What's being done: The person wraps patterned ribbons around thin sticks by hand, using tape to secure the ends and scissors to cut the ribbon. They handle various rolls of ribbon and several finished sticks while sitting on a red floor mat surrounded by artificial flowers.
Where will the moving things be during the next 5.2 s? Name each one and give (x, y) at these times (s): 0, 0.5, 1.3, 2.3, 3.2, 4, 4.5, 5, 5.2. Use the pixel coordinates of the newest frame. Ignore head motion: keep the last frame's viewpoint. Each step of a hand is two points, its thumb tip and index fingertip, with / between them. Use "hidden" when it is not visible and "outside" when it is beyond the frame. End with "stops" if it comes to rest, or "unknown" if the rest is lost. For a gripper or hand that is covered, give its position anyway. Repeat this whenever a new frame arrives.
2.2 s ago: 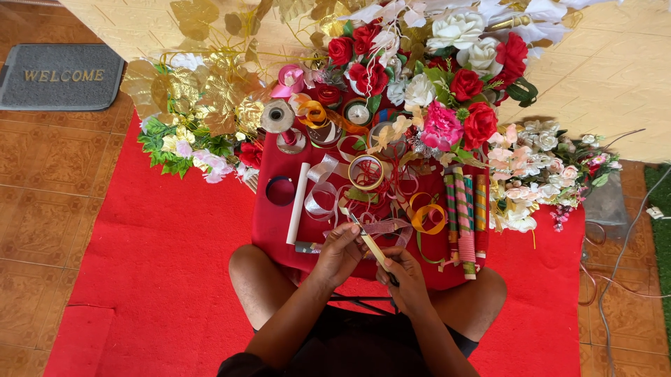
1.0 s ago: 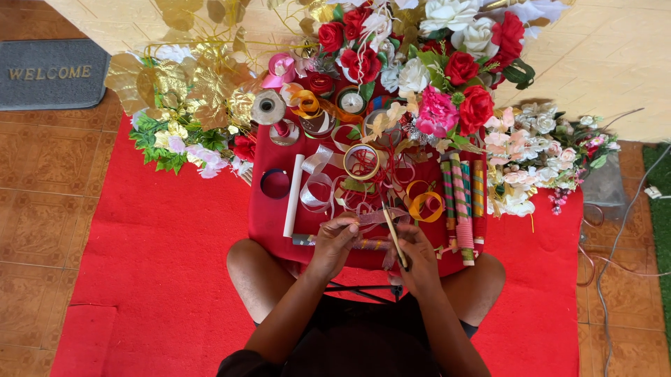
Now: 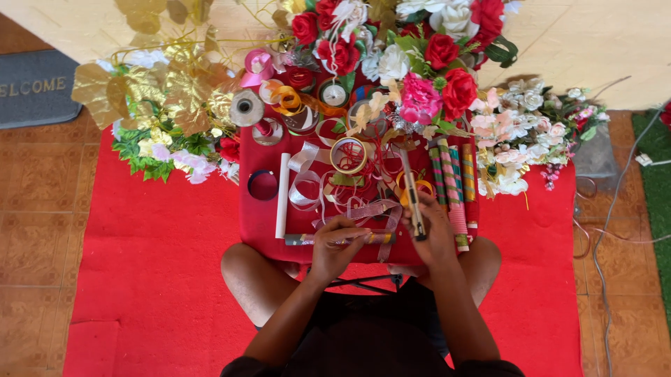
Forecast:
gold-handled scissors: (412, 196) (400, 176) (379, 168) stops
small piece of tape: (368, 237) (364, 233) (358, 233) (440, 220) (434, 212) (395, 231) (409, 228) (426, 235) (426, 234)
left hand: (370, 236)/(370, 230) (368, 235)/(367, 230) (361, 236)/(360, 230) (433, 225)/(440, 219) (421, 216)/(436, 211) (391, 233)/(398, 231) (405, 232)/(410, 228) (423, 236)/(425, 232) (422, 234)/(423, 232)
right hand: (418, 206)/(415, 194) (407, 177)/(409, 167) (419, 186)/(417, 181) (465, 225)/(464, 218) (450, 227)/(451, 224) (419, 222)/(425, 222) (427, 230)/(429, 230) (426, 239)/(427, 238) (425, 238)/(426, 236)

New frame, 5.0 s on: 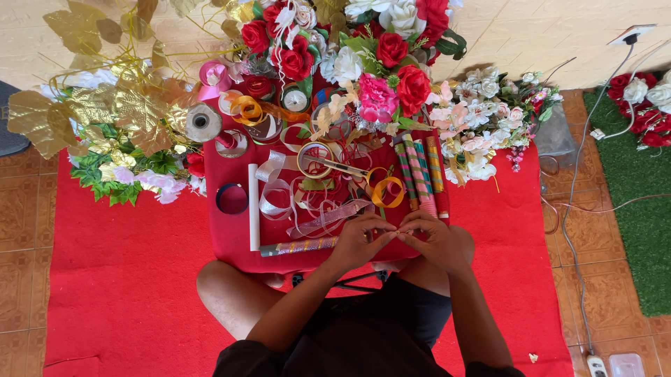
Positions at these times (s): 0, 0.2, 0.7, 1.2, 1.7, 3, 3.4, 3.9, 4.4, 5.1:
small piece of tape: (396, 231) (396, 230) (393, 227) (397, 225) (418, 217) (428, 223) (353, 227) (344, 226) (326, 220) (327, 219)
left hand: (393, 233)/(394, 228) (392, 231)/(392, 229) (392, 227)/(391, 224) (394, 227)/(394, 224) (401, 221)/(402, 217) (396, 222)/(397, 218) (355, 241)/(353, 228) (341, 232)/(342, 227) (326, 225)/(326, 225) (325, 220)/(324, 216)
right hand: (397, 235)/(399, 234) (396, 235)/(397, 232) (392, 236)/(395, 224) (400, 226)/(399, 222) (418, 220)/(419, 217) (427, 224)/(429, 221) (352, 228)/(351, 225) (346, 229)/(343, 224) (331, 224)/(326, 221) (330, 218)/(327, 216)

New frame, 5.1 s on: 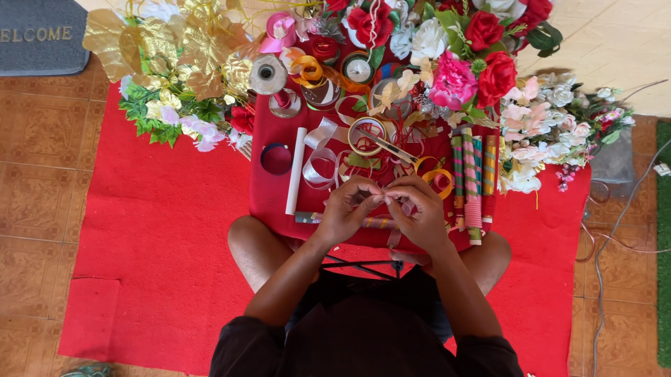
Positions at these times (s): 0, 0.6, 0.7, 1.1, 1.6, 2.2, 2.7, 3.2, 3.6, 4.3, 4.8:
small piece of tape: (384, 196) (459, 223) (460, 223) (461, 225) (458, 224) (455, 225) (452, 225) (452, 225) (451, 226) (446, 227) (437, 224)
thin pale pink ribbon: (354, 174) (354, 174) (354, 174) hidden hidden hidden (363, 156) (364, 150) (376, 153) (367, 154) (421, 187)
left hand: (381, 196)/(381, 192) (346, 187)/(351, 183) (350, 189)/(355, 184) (377, 177)/(381, 178) (369, 176)/(374, 173) (363, 166)/(369, 167) (349, 163)/(355, 163) (347, 154)/(357, 152) (361, 147)/(366, 142) (346, 153)/(358, 149) (411, 189)/(426, 186)
right hand: (387, 195)/(384, 192) (460, 221)/(463, 223) (461, 221)/(463, 223) (461, 226)/(462, 228) (460, 224)/(461, 225) (458, 224)/(459, 225) (455, 224)/(456, 225) (452, 224)/(453, 226) (452, 224)/(452, 226) (448, 226)/(448, 227) (440, 225)/(440, 224)

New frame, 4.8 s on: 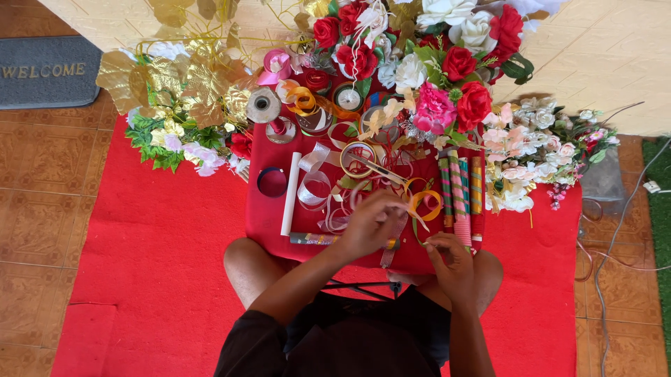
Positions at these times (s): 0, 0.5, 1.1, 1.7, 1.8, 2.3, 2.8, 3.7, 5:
small piece of tape: (426, 244) (407, 246) (391, 231) (395, 223) (395, 226) (407, 236) hidden hidden hidden
thin pale pink ribbon: (407, 208) (386, 204) (387, 208) (383, 210) (388, 211) (398, 218) (374, 212) (384, 214) (387, 229)
left hand: (398, 211)/(411, 207) (381, 204)/(383, 198) (380, 206)/(379, 202) (375, 207)/(379, 201) (384, 216)/(388, 205) (390, 220)/(394, 215) (369, 215)/(368, 211) (376, 221)/(377, 217) (388, 234)/(385, 231)
right hand: (428, 245)/(429, 243) (411, 249)/(410, 248) (391, 232)/(389, 229) (395, 225)/(395, 222) (393, 228)/(394, 224) (406, 240)/(407, 235) (422, 233)/(421, 232) (395, 228)/(395, 216) (388, 232)/(387, 228)

